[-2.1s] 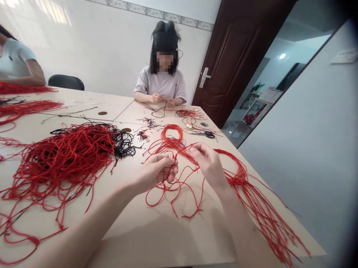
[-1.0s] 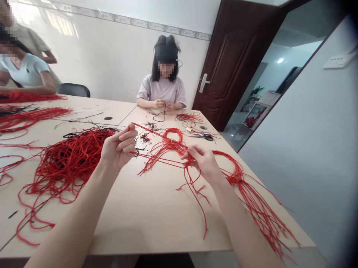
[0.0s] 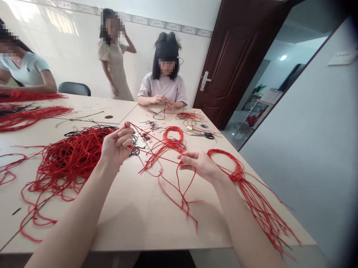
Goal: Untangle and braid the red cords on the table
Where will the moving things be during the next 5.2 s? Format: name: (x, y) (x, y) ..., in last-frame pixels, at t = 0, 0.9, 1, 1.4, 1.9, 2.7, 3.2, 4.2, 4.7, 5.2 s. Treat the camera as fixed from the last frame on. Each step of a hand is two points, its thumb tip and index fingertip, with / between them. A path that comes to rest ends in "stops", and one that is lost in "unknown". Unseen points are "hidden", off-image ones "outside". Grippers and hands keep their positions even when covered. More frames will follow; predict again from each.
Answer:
tangled knotted red cords: (159, 158) (146, 164) (146, 163) (147, 163) (164, 157) (198, 145) (202, 146) (211, 155) (237, 139) (197, 130)
left hand: (125, 128)/(125, 122) (132, 131)/(135, 125) (133, 131)/(137, 125) (132, 131)/(134, 126) (176, 92)/(181, 85) (213, 40)/(241, 10) (209, 43)/(235, 14) unknown
right hand: (180, 159)/(179, 160) (163, 171)/(165, 174) (156, 179)/(158, 181) (158, 176)/(161, 177) unknown

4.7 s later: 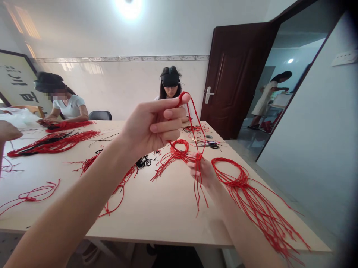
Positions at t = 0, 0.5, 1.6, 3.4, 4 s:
tangled knotted red cords: (196, 145) (188, 141) (151, 144) (153, 181) (166, 171)
left hand: (172, 102)/(186, 89) (164, 99)/(174, 87) (146, 114)/(164, 110) (167, 167)/(170, 170) (165, 168)/(169, 171)

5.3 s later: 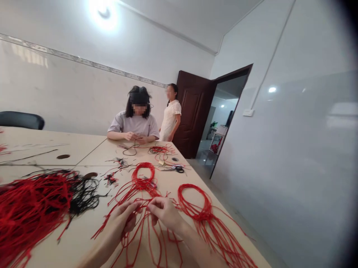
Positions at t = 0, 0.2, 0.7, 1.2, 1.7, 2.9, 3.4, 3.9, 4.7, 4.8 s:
tangled knotted red cords: (147, 220) (149, 231) (148, 232) (149, 232) (148, 232) (145, 228) (147, 229) (143, 233) (152, 242) (152, 243)
pink utility knife: (145, 178) (145, 178) (145, 178) (145, 178) (145, 178) (145, 178) (163, 177) (178, 175) (170, 218) (170, 219)
left hand: (142, 199)/(141, 209) (145, 203)/(143, 212) (149, 207)/(146, 216) (148, 206)/(143, 215) (147, 205)/(145, 210) (148, 209)/(149, 211) (148, 209)/(149, 210) (148, 208)/(150, 207) (158, 224)/(159, 214) (158, 225)/(160, 215)
right hand: (149, 204)/(151, 211) (150, 204)/(151, 212) (151, 204)/(151, 211) (150, 208)/(150, 213) (152, 204)/(151, 211) (155, 172)/(155, 171) unknown

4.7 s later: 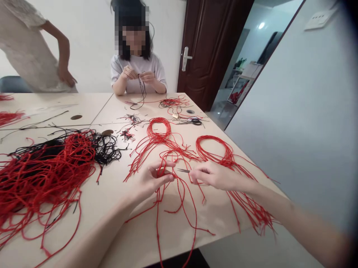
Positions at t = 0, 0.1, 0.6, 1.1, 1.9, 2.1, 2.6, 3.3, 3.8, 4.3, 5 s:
tangled knotted red cords: (172, 190) (172, 190) (171, 191) (171, 191) (168, 189) (169, 187) (167, 184) (165, 171) (171, 189) stops
pink utility knife: (189, 172) (189, 173) (184, 174) (185, 176) (191, 178) (182, 177) (184, 151) (185, 160) (190, 178) (189, 177) (186, 176)
left hand: (176, 176)/(176, 166) (176, 177)/(176, 167) (175, 179)/(177, 168) (177, 182)/(178, 171) (171, 167)/(168, 164) (172, 168)/(170, 168) (173, 171)/(172, 166) (173, 175)/(167, 169) (174, 172)/(176, 168) (177, 175)/(175, 172) (181, 180)/(179, 174)
right hand: (189, 173)/(196, 185) (187, 173)/(197, 186) (182, 174)/(196, 184) (182, 176)/(197, 183) (187, 181)/(198, 194) (183, 177)/(191, 189) (173, 158)/(176, 163) (172, 166)/(177, 172) (186, 179)/(190, 190) (188, 178)/(201, 189) (182, 177)/(198, 185)

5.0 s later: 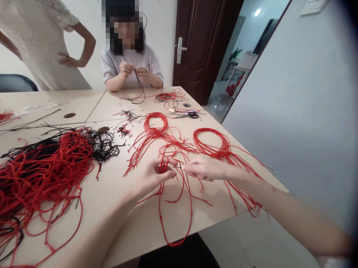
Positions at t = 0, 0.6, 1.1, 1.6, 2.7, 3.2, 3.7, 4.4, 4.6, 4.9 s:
tangled knotted red cords: (172, 182) (172, 182) (173, 178) (168, 176) (170, 170) (160, 168) (158, 155) (155, 217) (147, 215) (134, 228)
pink utility knife: (185, 168) (185, 169) (201, 132) hidden (185, 127) stops
left hand: (179, 171)/(178, 166) (180, 172)/(178, 165) (175, 170)/(175, 159) (172, 169)/(173, 158) (166, 160)/(166, 155) (147, 153)/(147, 160) (139, 143)/(140, 150) (131, 194)/(139, 204) (115, 241)/(135, 246) (83, 240)/(104, 232)
right hand: (181, 169)/(196, 175) (180, 169)/(194, 176) (191, 132)/(199, 143) unknown

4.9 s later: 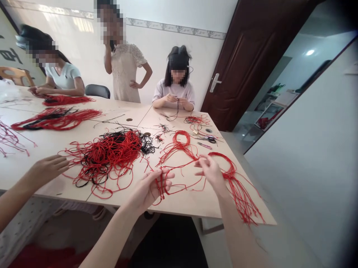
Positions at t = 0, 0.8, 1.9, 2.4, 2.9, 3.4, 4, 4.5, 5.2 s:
tangled knotted red cords: (171, 181) (140, 183) (124, 191) (58, 226) (95, 210) (96, 175) (164, 171) (181, 171) (159, 175)
left hand: (163, 171)/(168, 172) (136, 173)/(143, 171) (112, 179)/(128, 174) unknown
right hand: (200, 159)/(200, 156) (157, 158)/(153, 168) (131, 190)/(136, 195) (136, 162)/(139, 167) (110, 129)/(112, 134) (120, 120)/(125, 127) (193, 137)/(192, 141) (208, 149)/(205, 153) (172, 164)/(172, 167)

